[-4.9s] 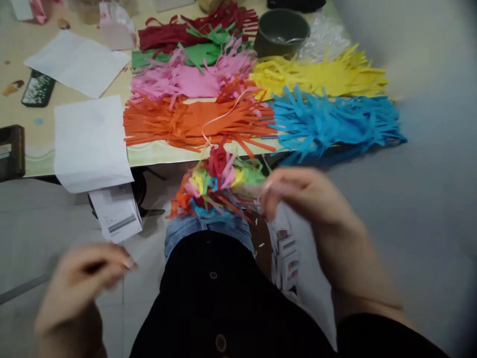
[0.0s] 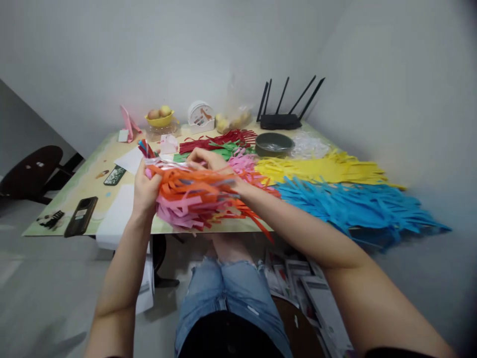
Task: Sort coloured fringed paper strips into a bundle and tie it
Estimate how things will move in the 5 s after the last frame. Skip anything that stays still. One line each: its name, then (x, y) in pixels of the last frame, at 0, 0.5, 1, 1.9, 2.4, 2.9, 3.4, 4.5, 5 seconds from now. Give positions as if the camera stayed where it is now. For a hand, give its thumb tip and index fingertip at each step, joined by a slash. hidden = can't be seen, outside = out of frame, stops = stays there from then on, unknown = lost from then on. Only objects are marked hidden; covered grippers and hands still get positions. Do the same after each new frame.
multicoloured fringed paper bundle: (183, 191) (146, 167) (157, 165) (165, 171) stops
white printed packaging envelope: (146, 281) (146, 281) (146, 281) (133, 284) (89, 277) (219, 240) (214, 229) (212, 236) (214, 237)
left hand: (171, 172)/(170, 162) (143, 139)/(153, 142) (88, 221)/(76, 213) (116, 292)/(110, 295) (72, 324)/(69, 329) (197, 216)/(188, 208) (200, 220)/(188, 229) (182, 212)/(187, 227) (187, 213)/(184, 232)
right hand: (188, 163)/(191, 165) (149, 174)/(140, 150) (161, 164)/(156, 154) (173, 191)/(171, 173) (164, 258)/(162, 234) (233, 243)/(226, 242) (232, 235)/(224, 234) (235, 210)/(240, 228) (237, 200)/(241, 218)

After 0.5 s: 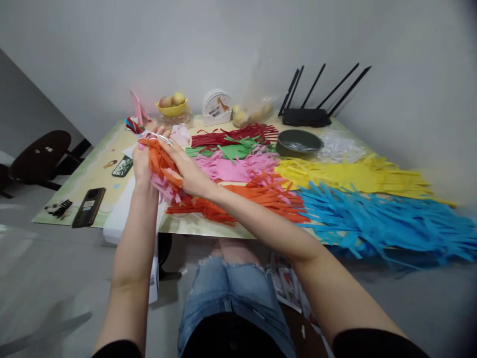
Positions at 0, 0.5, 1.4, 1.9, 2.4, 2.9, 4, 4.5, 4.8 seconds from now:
multicoloured fringed paper bundle: (158, 161) (168, 157) (176, 165) stops
white printed packaging envelope: (154, 276) (154, 276) (140, 275) (101, 271) (231, 245) (225, 233) (223, 242) (225, 244) (227, 238)
left hand: (156, 129)/(167, 133) (94, 217)/(81, 207) (121, 283)/(115, 286) (78, 324)/(75, 326) (214, 222)/(204, 211) (218, 226)/(203, 235) (195, 214)/(199, 230) (200, 215)/(196, 235) (203, 223)/(200, 237)
right hand: (162, 170)/(153, 142) (172, 157)/(167, 145) (188, 191)/(186, 169) (177, 267)/(174, 237) (253, 254)/(241, 249) (251, 244)/(239, 240) (257, 217)/(259, 236) (261, 207)/(262, 226) (265, 202)/(262, 218)

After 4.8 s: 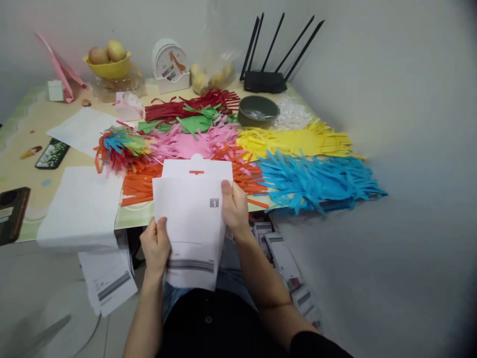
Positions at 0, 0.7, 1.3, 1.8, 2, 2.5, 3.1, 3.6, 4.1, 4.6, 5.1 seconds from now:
white printed packaging envelope: (193, 223) (179, 201) (189, 223) (193, 226) (193, 231) (189, 225) (193, 239) (194, 257) (196, 260) (197, 252) (197, 248)
left hand: (161, 216)/(161, 231) (153, 212)/(153, 207) (156, 207)/(142, 209) (157, 208)/(149, 217) (159, 211)/(147, 209) (156, 220)/(146, 224) (157, 219)/(150, 209) (154, 234)/(168, 234) (182, 223)/(182, 222) (192, 213)/(183, 211) (185, 210)/(188, 208)
right hand: (222, 184)/(221, 200) (210, 203)/(216, 212) (218, 193)/(223, 191) (222, 195)/(225, 193) (221, 196)/(223, 190) (220, 201)/(221, 198) (219, 203)/(218, 199) (212, 216)/(203, 217) (199, 219)/(190, 216) (199, 210)/(192, 202) (197, 203)/(195, 197)

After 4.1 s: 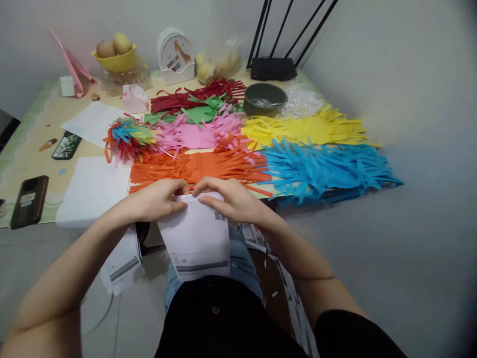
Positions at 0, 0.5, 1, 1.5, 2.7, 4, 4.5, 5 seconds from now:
white printed packaging envelope: (197, 237) (199, 230) (199, 228) (198, 222) (173, 227) (177, 220) (173, 221) (182, 192)
left hand: (185, 204)/(184, 203) (194, 196)/(186, 194) (188, 194)/(191, 192) (156, 209)/(157, 207) (163, 185)/(165, 198) unknown
right hand: (200, 200)/(192, 197) (200, 192)/(194, 185) (199, 186)/(197, 181) (202, 182)/(197, 180) (195, 205)/(200, 195) (206, 182)/(197, 161) (203, 191)/(198, 178) (201, 174)/(199, 168)

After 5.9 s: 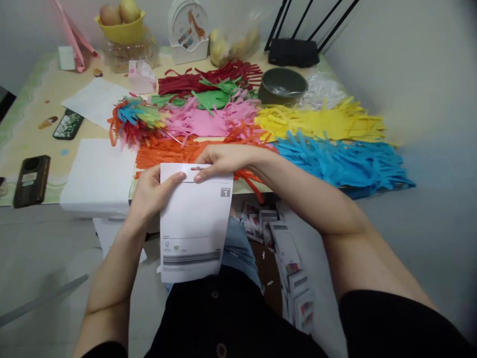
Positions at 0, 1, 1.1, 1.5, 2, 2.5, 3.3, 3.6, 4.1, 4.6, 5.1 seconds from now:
white printed packaging envelope: (194, 223) (195, 198) (199, 187) (198, 179) (182, 214) (133, 242) (124, 226) (128, 226) (127, 222) (136, 218) (134, 220)
glossy white sheet: (99, 176) (99, 176) (99, 176) (99, 176) (99, 176) (99, 176) (98, 187) (87, 182) (60, 177) (95, 191) (93, 192)
left hand: (186, 174)/(181, 175) (182, 189)/(177, 184) (177, 195)/(171, 188) (157, 206)/(153, 196) (161, 214)/(159, 206) (107, 227)/(109, 245) (114, 201)/(121, 206) (110, 208)/(116, 215) (107, 214)/(113, 221) (125, 193)/(132, 198) (124, 192)/(132, 198)
right hand: (193, 185)/(201, 184) (206, 170)/(205, 169) (209, 162)/(206, 161) (214, 152)/(215, 152) (181, 195)/(188, 195) (122, 206)/(134, 207) (125, 170)/(125, 168) (120, 163)/(117, 161) (114, 157)/(113, 154) (127, 169)/(116, 168) (121, 169)/(113, 171)

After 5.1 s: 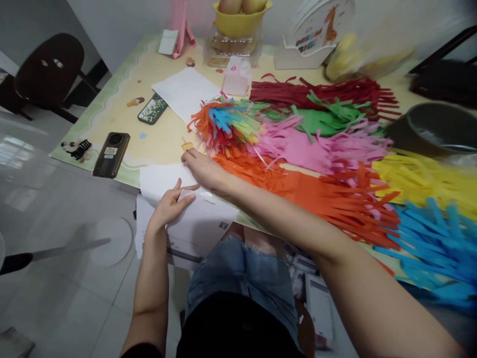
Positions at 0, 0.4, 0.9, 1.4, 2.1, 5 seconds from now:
white printed packaging envelope: (198, 230) (197, 230) (198, 233) (154, 257) outside (139, 318)
glossy white sheet: (165, 184) (168, 182) (169, 182) (197, 181) (307, 279) (152, 231)
left hand: (197, 196)/(198, 202) (199, 196)/(200, 198) (201, 197)/(201, 201) (103, 230)/(118, 237) outside (125, 274)/(120, 280)
right hand: (192, 165)/(182, 163) (206, 178)/(195, 170) (202, 175)/(198, 163) (250, 163)/(237, 159) unknown

